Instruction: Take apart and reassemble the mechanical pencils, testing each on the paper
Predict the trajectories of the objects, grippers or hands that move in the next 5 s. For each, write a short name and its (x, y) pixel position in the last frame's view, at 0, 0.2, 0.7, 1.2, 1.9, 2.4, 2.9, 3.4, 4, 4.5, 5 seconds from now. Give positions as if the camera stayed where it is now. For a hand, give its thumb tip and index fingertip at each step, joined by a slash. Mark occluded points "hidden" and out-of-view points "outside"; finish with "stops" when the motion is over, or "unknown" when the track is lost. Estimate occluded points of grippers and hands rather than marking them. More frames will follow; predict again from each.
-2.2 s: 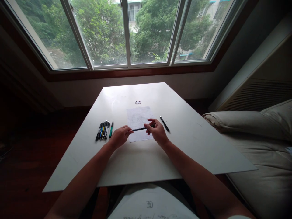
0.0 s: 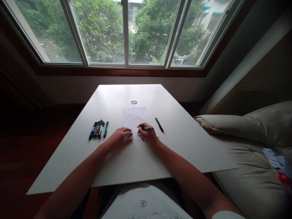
black pen with white markings: (146, 128) (149, 125) (142, 125) (141, 126) (142, 126) (143, 125) (143, 125) (144, 125) (145, 125) (157, 122) (148, 121)
right hand: (140, 128)/(139, 127) (143, 126)/(142, 126) (137, 128)/(136, 129) (137, 128)/(136, 129) (138, 128)/(136, 129) (138, 128)/(137, 129) (138, 128)/(137, 129) (138, 127)/(137, 129) (139, 127)/(138, 129) (154, 119)/(154, 115) (149, 122)/(145, 118)

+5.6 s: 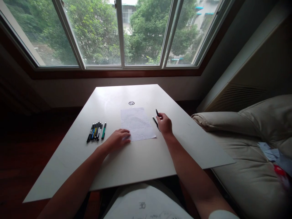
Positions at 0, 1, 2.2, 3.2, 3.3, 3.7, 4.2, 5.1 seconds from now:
black pen with white markings: (159, 116) (160, 120) (162, 124) stops
green and black pen barrel: (104, 131) (104, 131) (125, 129) (132, 128) (132, 128) (131, 127) (137, 128) (137, 128)
left hand: (130, 141)/(132, 136) (130, 139)/(131, 136) (126, 130)/(124, 122) (124, 129)/(123, 134) (124, 129)/(123, 135) (123, 127)/(123, 136) (130, 131)/(131, 130) (130, 131)/(130, 129)
right hand: (157, 117)/(158, 114) (158, 118)/(156, 117) (130, 138)/(130, 130) (136, 129)/(135, 127) (136, 129)/(135, 127) (136, 128)/(134, 127) (141, 129)/(140, 129) (142, 130)/(140, 128)

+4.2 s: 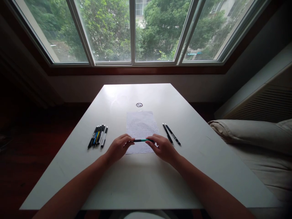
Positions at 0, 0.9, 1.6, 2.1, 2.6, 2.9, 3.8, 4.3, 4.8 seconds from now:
green and black pen barrel: (143, 141) (143, 140) (144, 142) (143, 141) (144, 141) (144, 142) (148, 137) (149, 136) (152, 133)
thin pen refill: hidden hidden hidden hidden hidden hidden (133, 135) (133, 132) (137, 125)
silver cone pen tip: hidden hidden hidden hidden hidden hidden (125, 136) (130, 145) (135, 154)
left hand: (133, 143)/(135, 141) (133, 144)/(134, 141) (134, 144)/(134, 145) (134, 144)/(133, 142) (133, 145)/(134, 142) (133, 145)/(134, 143) (128, 138)/(128, 136) (123, 133)/(125, 133) (135, 157)/(137, 155)
right hand: (148, 142)/(146, 141) (148, 143)/(146, 141) (149, 144)/(148, 142) (148, 144)/(147, 142) (149, 143)/(147, 142) (149, 145)/(147, 142) (152, 139)/(151, 138) (152, 138)/(152, 137) (154, 136)/(154, 135)

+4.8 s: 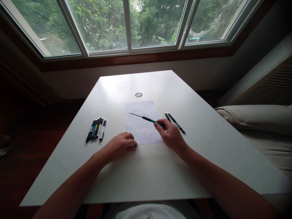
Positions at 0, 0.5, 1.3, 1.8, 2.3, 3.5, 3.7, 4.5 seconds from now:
green and black pen barrel: (153, 122) (149, 127) (163, 123) (153, 143) (163, 143) (167, 146) (169, 150) (168, 152)
thin pen refill: (136, 115) (129, 125) (129, 125) (157, 152) stops
left hand: (136, 149)/(138, 147) (124, 129)/(124, 120) (123, 128)/(125, 127) (135, 139)/(140, 137) (145, 147)/(149, 147) (138, 146)/(142, 143) (138, 147)/(142, 143) (138, 149)/(141, 143)
right hand: (156, 124)/(156, 124) (152, 130)/(151, 129) (159, 126)/(158, 124) (158, 147)/(160, 151) (162, 150)/(180, 164) (167, 150)/(187, 162) (166, 149)/(187, 161) (158, 140)/(164, 142)

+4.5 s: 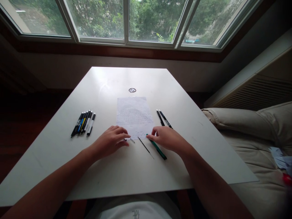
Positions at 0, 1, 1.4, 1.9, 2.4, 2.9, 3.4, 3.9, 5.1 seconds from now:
green and black pen barrel: (157, 147) (155, 147) (147, 142) (125, 138) (125, 136) (124, 134) (124, 135) (125, 136) (120, 131)
thin pen refill: (146, 148) (146, 148) (146, 148) (146, 148) (146, 148) (141, 140) (147, 130) (146, 128) (132, 126)
small metal spring: (133, 141) (133, 141) (133, 141) (133, 141) (133, 141) (133, 141) (133, 141) (133, 141) (139, 125)
left hand: (128, 144)/(131, 138) (127, 138)/(130, 132) (128, 138)/(131, 133) (127, 140)/(131, 135) (127, 139)/(131, 133) (126, 137)/(128, 133) (126, 138)/(127, 134) (126, 140)/(128, 136) (122, 134)/(123, 131)
right hand: (148, 136)/(154, 138) (148, 135)/(152, 138) (146, 128)/(148, 132) (137, 135)/(135, 133) (137, 135)/(134, 131) (141, 141)/(144, 142) (147, 134)/(149, 136) (150, 126)/(150, 127) (143, 131)/(138, 125)

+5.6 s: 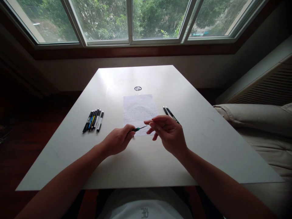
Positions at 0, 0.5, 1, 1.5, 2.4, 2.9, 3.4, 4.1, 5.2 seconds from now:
green and black pen barrel: (130, 131) (130, 132) (132, 133) (130, 132) (127, 127) (127, 129) (129, 130) (128, 131) (130, 133)
silver cone pen tip: hidden hidden hidden hidden (134, 134) (141, 127) (139, 127) (138, 128) (139, 131)
small metal spring: (148, 124) (146, 126) (143, 128) (140, 129) hidden hidden hidden hidden hidden
left hand: (133, 133)/(134, 132) (133, 134)/(134, 132) (134, 136)/(136, 133) (133, 134)/(135, 132) (130, 127)/(129, 129) (132, 131)/(132, 129) (132, 133)/(134, 130) (132, 132)/(133, 130) (133, 135)/(134, 132)
right hand: (152, 125)/(154, 121) (151, 127)/(152, 122) (142, 134)/(141, 131) (143, 133)/(140, 128) (135, 134)/(134, 135) (144, 127)/(142, 125) (141, 130)/(139, 126) (140, 131)/(140, 127) (138, 134)/(138, 132)

